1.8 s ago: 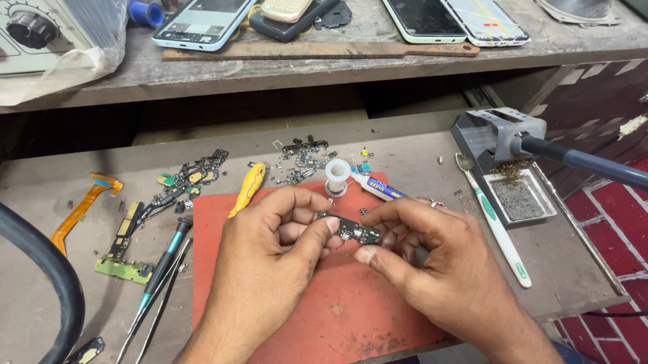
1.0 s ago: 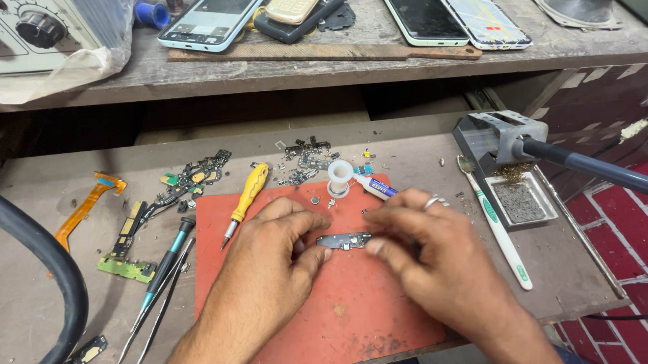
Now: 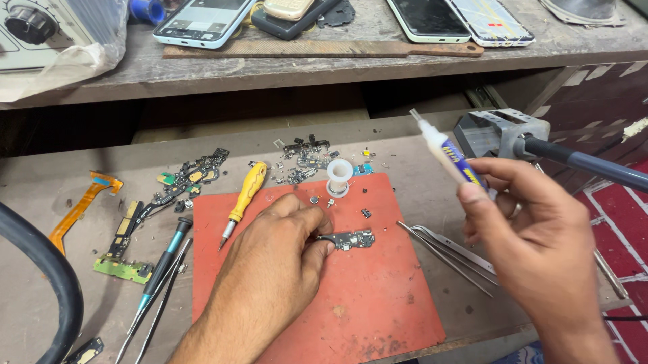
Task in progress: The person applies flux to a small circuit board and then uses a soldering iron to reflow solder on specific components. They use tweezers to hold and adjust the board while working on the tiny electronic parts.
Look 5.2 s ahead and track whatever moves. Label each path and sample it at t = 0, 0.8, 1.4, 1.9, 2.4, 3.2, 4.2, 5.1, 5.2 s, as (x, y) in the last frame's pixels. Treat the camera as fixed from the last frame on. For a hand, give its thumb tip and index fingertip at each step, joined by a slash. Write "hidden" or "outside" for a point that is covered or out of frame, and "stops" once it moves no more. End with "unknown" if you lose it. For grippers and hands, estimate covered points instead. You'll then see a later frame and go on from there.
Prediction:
flux syringe with blue label: (468, 174) (466, 178) (439, 200) (466, 243) (446, 256) (445, 257) (439, 257) (447, 259) (438, 257)
right hand: (465, 190)/(465, 170) (461, 225)/(469, 170) (452, 231)/(452, 202) (481, 258)/(481, 238) (459, 274)/(458, 255) (458, 277)/(457, 256) (455, 280)/(455, 257) (461, 280)/(461, 258) (455, 279)/(457, 257)

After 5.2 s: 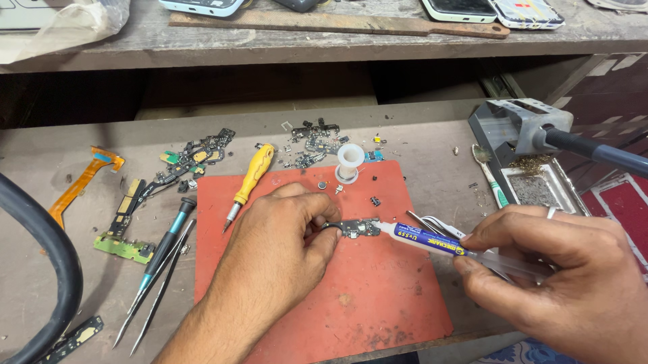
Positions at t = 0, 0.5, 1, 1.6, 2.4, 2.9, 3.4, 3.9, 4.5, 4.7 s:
flux syringe with blue label: (456, 247) (461, 247) (473, 249) (479, 251) (471, 253) (463, 257) (450, 260) (447, 258) (444, 252) (444, 252)
right hand: (471, 271)/(474, 248) (475, 272)/(478, 249) (485, 271)/(487, 245) (484, 270)/(488, 246) (479, 273)/(484, 251) (472, 278)/(478, 261) (461, 281)/(463, 261) (459, 285)/(460, 265) (464, 281)/(454, 257) (465, 280)/(454, 256)

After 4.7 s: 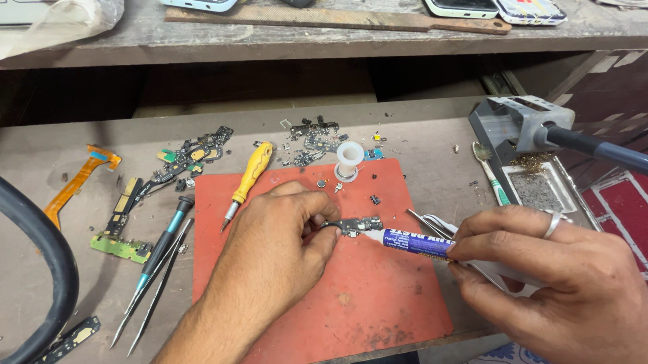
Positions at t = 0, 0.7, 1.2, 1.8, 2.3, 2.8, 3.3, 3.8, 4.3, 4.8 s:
flux syringe with blue label: (446, 249) (446, 251) (453, 245) (457, 250) (452, 254) (451, 257) (455, 256) (438, 260) stops
right hand: (467, 277)/(456, 253) (468, 275)/(457, 249) (472, 267)/(465, 237) (474, 267)/(470, 242) (470, 274)/(463, 246) (470, 278)/(464, 251) (469, 273)/(465, 250) (453, 285)/(448, 261) (452, 288)/(443, 264) (456, 289)/(446, 267)

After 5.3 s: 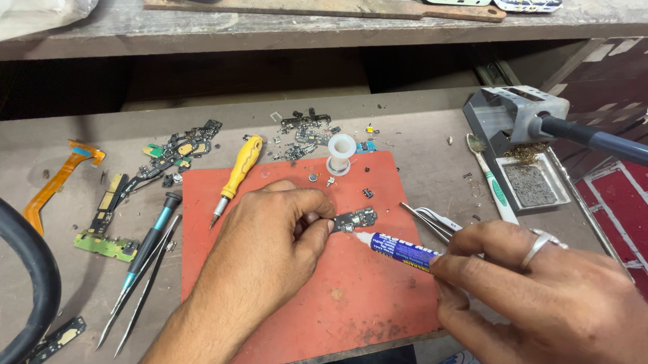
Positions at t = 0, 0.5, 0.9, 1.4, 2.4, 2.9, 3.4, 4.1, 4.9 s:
flux syringe with blue label: (429, 259) (480, 246) (466, 250) (468, 252) (458, 251) (449, 253) (445, 253) (446, 264) (453, 263)
right hand: (445, 290)/(442, 266) (485, 276)/(488, 253) (476, 268)/(479, 247) (478, 273)/(476, 248) (472, 277)/(470, 252) (467, 278)/(461, 259) (463, 279)/(460, 260) (466, 291)/(458, 270) (471, 288)/(466, 267)

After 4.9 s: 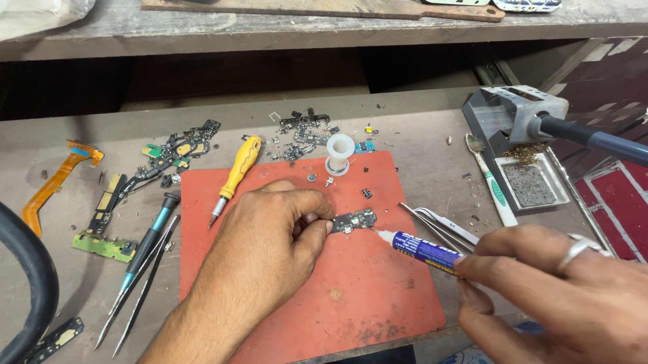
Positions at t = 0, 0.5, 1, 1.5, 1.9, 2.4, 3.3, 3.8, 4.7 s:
flux syringe with blue label: (453, 262) (475, 229) (478, 172) (436, 150) (426, 147) (431, 159) stops
soldering iron with blue-grey handle: (591, 140) (591, 140) (591, 140) (591, 140) (591, 140) (591, 140) outside (589, 199) (594, 186)
left hand: (322, 228)/(329, 215) (320, 226)/(327, 214) (318, 223)/(327, 205) (326, 228)/(327, 211) (324, 229)/(329, 206) (331, 230)/(336, 183) (531, 117)/(535, 108) (539, 119)/(543, 110) (531, 115)/(538, 106)
right hand: (470, 287)/(465, 266) (483, 248)/(488, 219) (489, 181)/(503, 155) (447, 163)/(462, 149) (434, 156)/(434, 126) (568, 159)/(578, 163) outside (583, 185)/(594, 160) (584, 175)/(591, 156)

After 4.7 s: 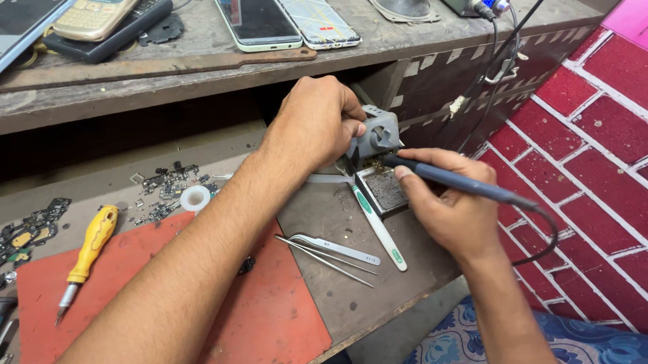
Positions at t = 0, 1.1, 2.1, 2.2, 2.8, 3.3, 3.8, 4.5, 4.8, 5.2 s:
soldering iron with blue-grey handle: (428, 172) (433, 175) (419, 184) (425, 181) (433, 176) (428, 180) (431, 181) (475, 200) (427, 207) (348, 200)
left hand: (359, 127)/(363, 119) (362, 124)/(363, 115) (362, 124)/(365, 114) (362, 125)/(364, 115) (362, 126)/(365, 115) (364, 125)/(366, 116) (364, 125)/(367, 117) (362, 95)/(364, 74) (240, 131)/(251, 106) (208, 228)/(204, 185)
right hand: (399, 168)/(402, 151) (402, 174)/(400, 161) (394, 177)/(397, 159) (398, 176)/(399, 160) (404, 175)/(404, 158) (399, 177)/(400, 161) (403, 177)/(405, 162) (480, 194)/(453, 176) (414, 203)/(390, 182) (332, 202)/(322, 189)

